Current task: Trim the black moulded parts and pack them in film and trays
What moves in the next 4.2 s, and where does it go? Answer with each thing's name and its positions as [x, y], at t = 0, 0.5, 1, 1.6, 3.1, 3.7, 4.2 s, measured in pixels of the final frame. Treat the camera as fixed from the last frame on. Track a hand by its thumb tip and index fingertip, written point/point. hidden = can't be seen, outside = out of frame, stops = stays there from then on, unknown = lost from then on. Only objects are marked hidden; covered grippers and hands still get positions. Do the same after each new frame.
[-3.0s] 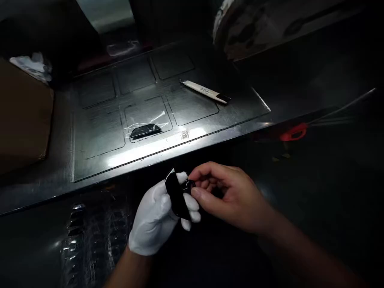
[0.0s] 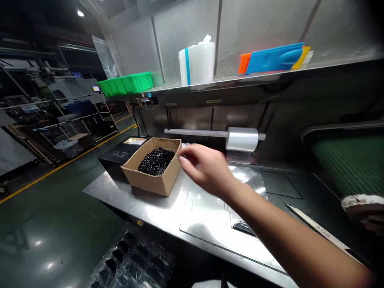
white utility knife: [321, 231] [321, 231] [315, 262] outside outside outside outside
right hand: [186, 163]/[183, 159] [302, 235]/[293, 227] [336, 278]/[308, 251] unknown

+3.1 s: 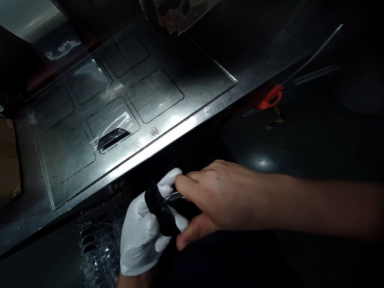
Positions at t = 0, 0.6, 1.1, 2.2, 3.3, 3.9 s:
black moulded part: [161, 210] [163, 206] [177, 181] [164, 208] [157, 196] [156, 190]
white utility knife: [176, 196] [180, 197] [218, 156] [168, 178] [175, 193] [181, 192]
left hand: [147, 212]/[166, 185] [153, 204]/[171, 177] [169, 181]/[181, 166] [162, 207]/[174, 191] [155, 195]/[159, 180] [153, 190]/[153, 176]
right hand: [178, 254]/[193, 201] [179, 246]/[196, 199] [213, 172]/[201, 169] [179, 181]/[173, 176] [192, 190]/[192, 195] [198, 188]/[197, 194]

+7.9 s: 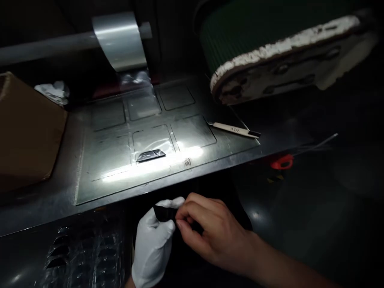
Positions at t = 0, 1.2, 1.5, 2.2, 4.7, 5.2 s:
black moulded part: [166, 214] [148, 143] stops
black moulded part: [151, 155] [151, 155] [151, 155] [151, 155] [48, 279] hidden
white utility knife: [235, 130] [225, 127] [236, 126] [158, 145] hidden [205, 125]
right hand: [181, 224]/[177, 224] [219, 128]/[215, 123] [231, 124]/[231, 122] [161, 138]/[156, 139] [169, 219]/[172, 215] unknown

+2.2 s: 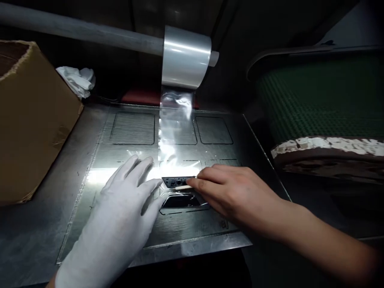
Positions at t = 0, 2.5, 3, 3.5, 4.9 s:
black moulded part: [181, 201] outside hidden hidden hidden
white utility knife: [186, 187] hidden [244, 178] stops
clear film strip: [178, 138] [178, 138] [178, 138] [173, 131] [165, 133]
left hand: [164, 193]/[163, 186] outside outside [188, 190]/[196, 185] unknown
right hand: [202, 190]/[191, 184] [162, 273]/[163, 260] unknown

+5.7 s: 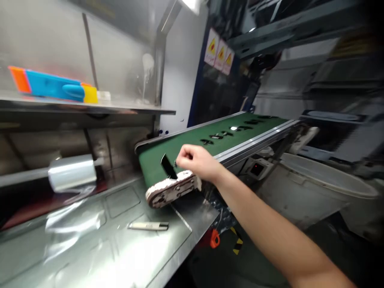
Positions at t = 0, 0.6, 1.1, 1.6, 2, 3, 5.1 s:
black moulded part: [169, 166] outside outside outside outside outside outside
white utility knife: [148, 226] [148, 226] [148, 226] [148, 226] [148, 226] [148, 226] [140, 233]
small black sprue: [176, 164] outside outside outside outside outside hidden
right hand: [177, 162]/[178, 164] outside outside outside outside outside [143, 241]/[135, 240]

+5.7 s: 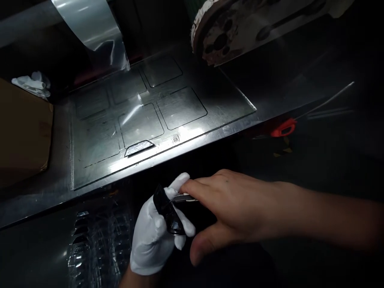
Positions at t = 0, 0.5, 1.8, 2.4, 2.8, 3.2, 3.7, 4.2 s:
black moulded part: [168, 211] [160, 215] [186, 195] [200, 192] [187, 208] [175, 220] [160, 218] [157, 203]
white utility knife: [185, 197] [178, 202] [202, 192] [225, 171] [199, 182] [192, 184] [164, 204] [180, 199]
left hand: [162, 214]/[176, 190] [148, 219]/[170, 193] [179, 193]/[192, 180] [198, 190]/[204, 181] [187, 207]/[194, 195] [175, 216]/[186, 208] [159, 217]/[167, 209] [156, 204]/[156, 189]
right hand: [193, 265]/[182, 205] [174, 259]/[194, 211] [197, 224]/[208, 197] [230, 175]/[211, 164] [204, 186]/[189, 176] [195, 189]/[185, 188] [179, 198]/[183, 196] [191, 200]/[188, 198]

